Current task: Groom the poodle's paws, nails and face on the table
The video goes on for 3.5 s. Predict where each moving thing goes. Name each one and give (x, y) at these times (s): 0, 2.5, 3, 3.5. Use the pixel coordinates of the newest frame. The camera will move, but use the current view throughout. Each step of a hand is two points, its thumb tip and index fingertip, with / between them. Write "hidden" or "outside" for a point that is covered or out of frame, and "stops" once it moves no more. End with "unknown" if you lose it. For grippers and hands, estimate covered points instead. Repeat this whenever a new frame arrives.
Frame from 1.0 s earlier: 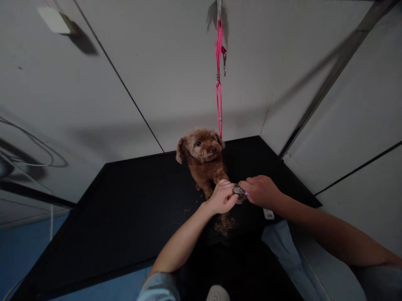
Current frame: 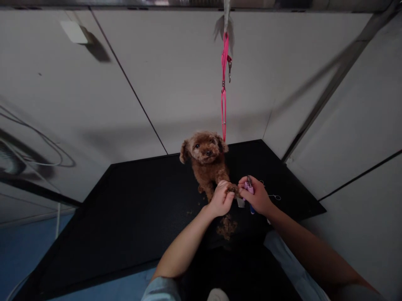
pink and purple nail clippers: (249, 187) (289, 199) stops
brown toy poodle: (208, 165) hidden hidden (222, 177)

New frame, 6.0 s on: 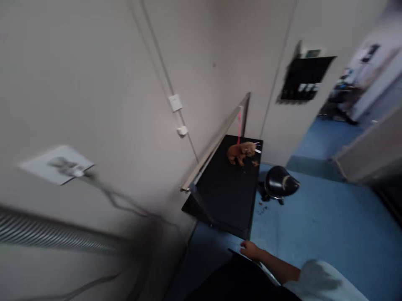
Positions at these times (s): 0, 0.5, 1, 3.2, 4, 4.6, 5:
cream pack of wet wipes: hidden (231, 232) (250, 226) (228, 202) (227, 193) (225, 187) (225, 187)
white wet wipe: hidden hidden hidden (302, 242) (313, 185) (278, 148) (264, 150)

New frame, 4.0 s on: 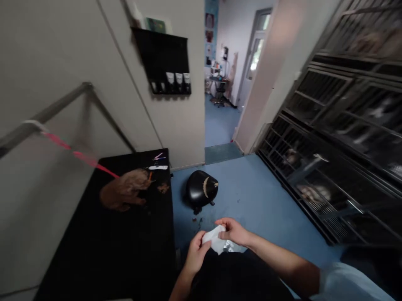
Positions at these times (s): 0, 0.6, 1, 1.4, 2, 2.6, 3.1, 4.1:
white wet wipe: (219, 240) (177, 173) (164, 179) (152, 181) (148, 178) (144, 176) (147, 183) (150, 181)
brown toy poodle: (124, 190) (124, 188) (130, 193) (133, 193) (130, 194) stops
left hand: (212, 238)/(210, 237) (145, 176)/(142, 176) (145, 185)/(144, 183) (138, 189)/(140, 192) (143, 188)/(143, 187) (148, 188)/(141, 189) (150, 189)/(142, 189) (153, 187)/(143, 186)
right hand: (216, 239)/(217, 230) (176, 171)/(181, 175) (163, 173)/(168, 174) (155, 180)/(156, 181) (158, 189)/(157, 192) (152, 182)/(150, 184) (149, 188)/(149, 189) (151, 181)/(152, 184)

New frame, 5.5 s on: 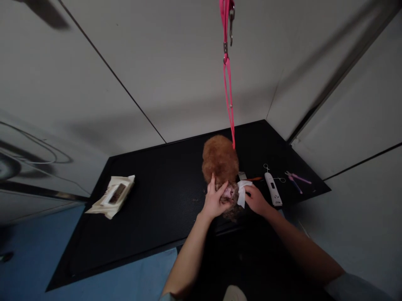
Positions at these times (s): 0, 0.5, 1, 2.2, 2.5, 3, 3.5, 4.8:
white wet wipe: (243, 191) (246, 198) hidden (249, 205) (236, 200) (238, 199) (243, 203) (243, 202)
left hand: (229, 201)/(228, 182) (210, 195)/(209, 190) (222, 188)/(217, 189) (227, 200)/(227, 186) (234, 199)/(232, 184) (238, 198)/(234, 185) (239, 195)/(237, 183) (225, 190)/(224, 183)

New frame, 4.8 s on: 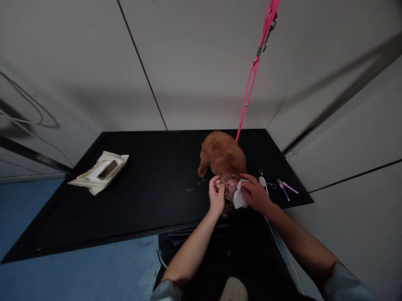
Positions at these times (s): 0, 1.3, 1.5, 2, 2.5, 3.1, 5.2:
white wet wipe: (240, 196) (236, 185) (236, 184) (233, 184) (236, 184) (246, 186) (297, 197)
white electric pet trimmer: (264, 186) (264, 186) (264, 186) (264, 186) (264, 186) (264, 186) (272, 192)
left hand: (224, 183)/(223, 177) (228, 175)/(228, 182) (225, 175)/(224, 180) (224, 173)/(223, 180) stops
right hand: (242, 187)/(238, 189) (236, 181)/(232, 182) (238, 179)/(233, 181) (232, 182)/(231, 179) (236, 182)/(233, 183) (247, 180)/(241, 180) (269, 186)/(263, 186)

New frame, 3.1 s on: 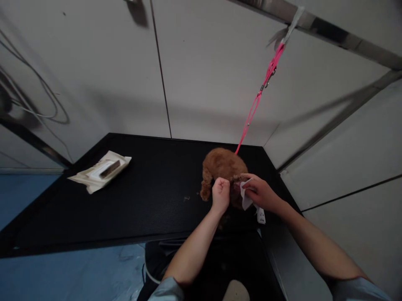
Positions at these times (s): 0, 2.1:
white wet wipe: (246, 195) (291, 211)
white electric pet trimmer: (261, 215) (267, 203)
right hand: (246, 189)/(241, 190) (266, 199)/(260, 199)

